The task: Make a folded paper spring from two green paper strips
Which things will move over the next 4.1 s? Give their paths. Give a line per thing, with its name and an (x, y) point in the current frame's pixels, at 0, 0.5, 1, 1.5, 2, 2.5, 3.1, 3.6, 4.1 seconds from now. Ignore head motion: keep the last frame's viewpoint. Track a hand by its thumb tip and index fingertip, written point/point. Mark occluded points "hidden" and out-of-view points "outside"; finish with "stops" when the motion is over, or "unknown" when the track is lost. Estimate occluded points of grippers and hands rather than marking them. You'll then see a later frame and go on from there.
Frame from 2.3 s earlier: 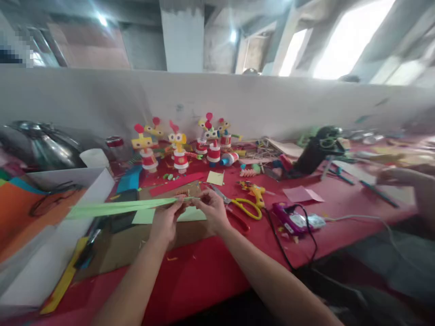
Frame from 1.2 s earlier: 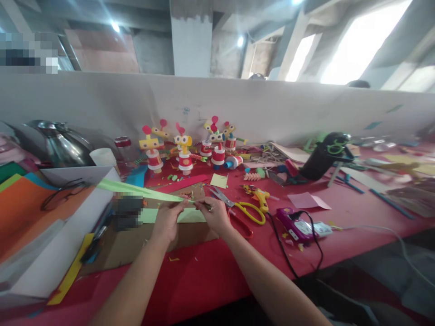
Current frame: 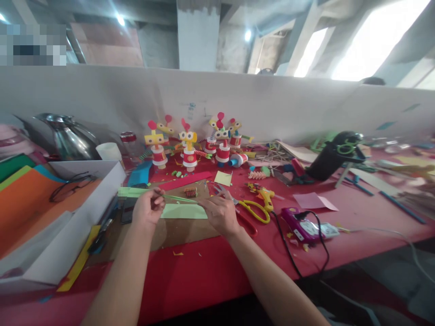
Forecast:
narrow folded green paper strip: (168, 197) (170, 194) (169, 181) (166, 183) (169, 190) (169, 193) (168, 194) stops
left hand: (162, 196)/(157, 191) (123, 189)/(116, 191) (195, 195)/(194, 193) (195, 195)/(193, 195) (175, 188)/(169, 190) (168, 189)/(164, 184) (165, 190)/(162, 186) (161, 190)/(158, 188) (147, 185)/(147, 185)
right hand: (204, 204)/(195, 202) (210, 199)/(202, 198) (199, 200)/(196, 206) (197, 201)/(194, 209) (198, 205)/(197, 215) stops

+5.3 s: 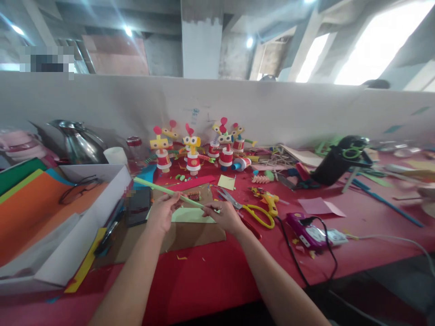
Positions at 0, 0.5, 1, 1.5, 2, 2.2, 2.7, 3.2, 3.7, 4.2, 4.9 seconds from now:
narrow folded green paper strip: (175, 195) (174, 200) (176, 195) (177, 198) (175, 199) (177, 198) (187, 201) (187, 198) (195, 206) (207, 213) (197, 213)
wide flat green paper strip: (183, 216) (183, 216) (183, 216) (183, 216) (183, 216) (183, 216) (183, 216) (183, 216) (183, 216) (183, 216) (185, 181)
left hand: (180, 193)/(180, 194) (145, 186)/(144, 188) (199, 201)/(197, 201) (169, 190)/(162, 194) (144, 186)/(141, 190) (143, 187)/(139, 190) (158, 194)/(155, 193) (165, 192)/(165, 188) (196, 207)/(202, 204) (199, 217)/(208, 211) (202, 215)/(209, 209)
right hand: (204, 208)/(203, 215) (207, 212)/(206, 218) (204, 208)/(203, 217) (206, 211)/(204, 217) (211, 208)/(210, 213) (214, 204)/(214, 209) (232, 204)/(231, 209) (230, 200)/(226, 200) (228, 203)/(223, 204) unknown

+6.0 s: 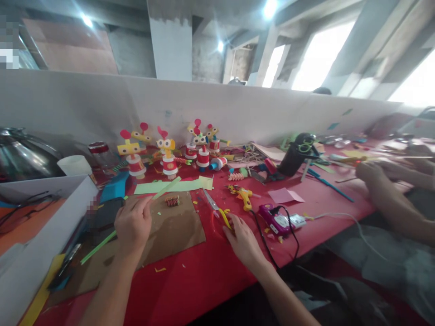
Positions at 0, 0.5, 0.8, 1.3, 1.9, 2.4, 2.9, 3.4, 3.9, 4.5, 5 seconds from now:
narrow folded green paper strip: (146, 205) (154, 216) (156, 218) (157, 230) (152, 246) (152, 246) (151, 247) (152, 246) (151, 229) (156, 234) (157, 233)
yellow-handled scissors: (219, 211) (213, 199) (216, 201) stops
yellow hot glue gun: (243, 195) (243, 195) (244, 192) (238, 190) (211, 214) (207, 212) (200, 216) (221, 200) (241, 197) stops
left hand: (149, 202)/(151, 195) (166, 212)/(172, 211) (168, 214)/(173, 214) (169, 227)/(172, 231) (174, 226)/(176, 227) (174, 226)/(177, 225) (173, 227)/(174, 226) (173, 227)/(173, 229) (162, 217)/(166, 216) (168, 217)/(170, 221) (170, 218)/(172, 223)
right hand: (228, 225)/(225, 214) (218, 212)/(214, 203) (232, 203)/(231, 199) (235, 201)/(236, 200) (208, 224)/(213, 232) (206, 220)/(211, 229) (199, 225)/(202, 233) (218, 205)/(219, 213) (219, 203)/(222, 201) (187, 208)/(187, 210) (191, 205)/(192, 208)

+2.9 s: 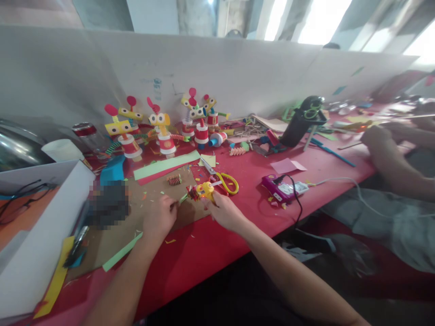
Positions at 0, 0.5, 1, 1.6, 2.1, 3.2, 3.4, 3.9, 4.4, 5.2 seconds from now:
narrow folded green paper strip: (158, 224) (158, 223) (155, 207) (161, 210) (162, 210) (164, 207) (156, 205) (150, 195) (159, 163) (221, 173)
yellow hot glue gun: (203, 190) (224, 174) (244, 168) stops
left hand: (177, 203)/(178, 203) (177, 204)/(177, 206) (165, 195)/(169, 194) (171, 194)/(174, 198) (173, 194)/(176, 199) (176, 198)/(180, 200) (175, 199)/(179, 199) (157, 193)/(162, 195) (152, 187)/(150, 179) (183, 201)/(189, 204)
right hand: (203, 198)/(208, 206) (221, 179)/(223, 186) (222, 177)/(225, 174) (189, 182)/(189, 185) (194, 180)/(195, 183) (209, 173)/(207, 177) (205, 182)/(200, 183) (200, 191)/(197, 196) (200, 192)/(197, 194) (187, 195)/(187, 204)

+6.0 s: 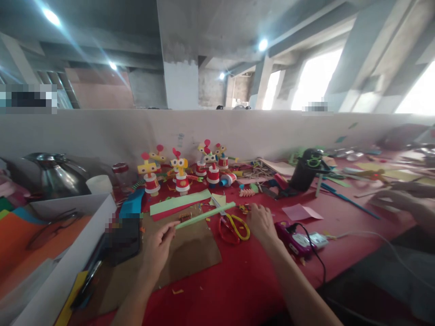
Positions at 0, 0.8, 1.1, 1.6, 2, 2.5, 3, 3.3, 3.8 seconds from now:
narrow folded green paper strip: (201, 216) (196, 208) (192, 223) (191, 234) (189, 234) (189, 232) (188, 234) (186, 235) (189, 233)
yellow hot glue gun: (254, 209) (250, 206) (237, 216) (233, 227) (212, 236) (198, 237) (201, 231) (209, 223) (218, 213)
left hand: (176, 226)/(179, 224) (176, 229)/(177, 232) (172, 235)/(173, 237) (166, 244)/(167, 246) (168, 250)/(167, 251) stops
right hand: (249, 211)/(248, 211) (249, 216)/(251, 216) (239, 224)/(238, 219) (227, 235)/(227, 229) (209, 248)/(210, 241) (197, 249)/(199, 244) (202, 242)/(205, 237) (210, 233)/(214, 230) (217, 223)/(220, 220)

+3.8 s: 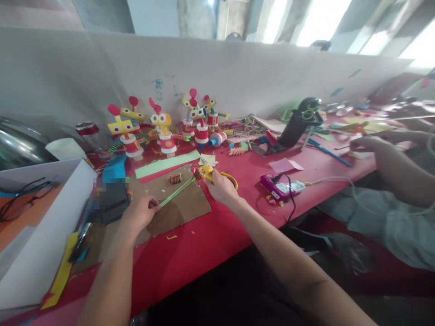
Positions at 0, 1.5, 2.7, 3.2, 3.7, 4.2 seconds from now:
narrow folded green paper strip: (178, 191) (178, 190) (189, 174) (190, 179) (188, 187) (182, 187)
yellow hot glue gun: (206, 170) (216, 164) (248, 166) stops
left hand: (158, 207)/(157, 208) (158, 208)/(157, 208) (190, 189)/(188, 186) (187, 194)/(184, 194) (184, 198)/(181, 199) (171, 201)/(167, 202)
right hand: (205, 179)/(209, 177) (216, 171)/(219, 170) (182, 183)/(180, 188) (187, 182)/(193, 190) (199, 170)/(201, 177) (213, 161)/(213, 165)

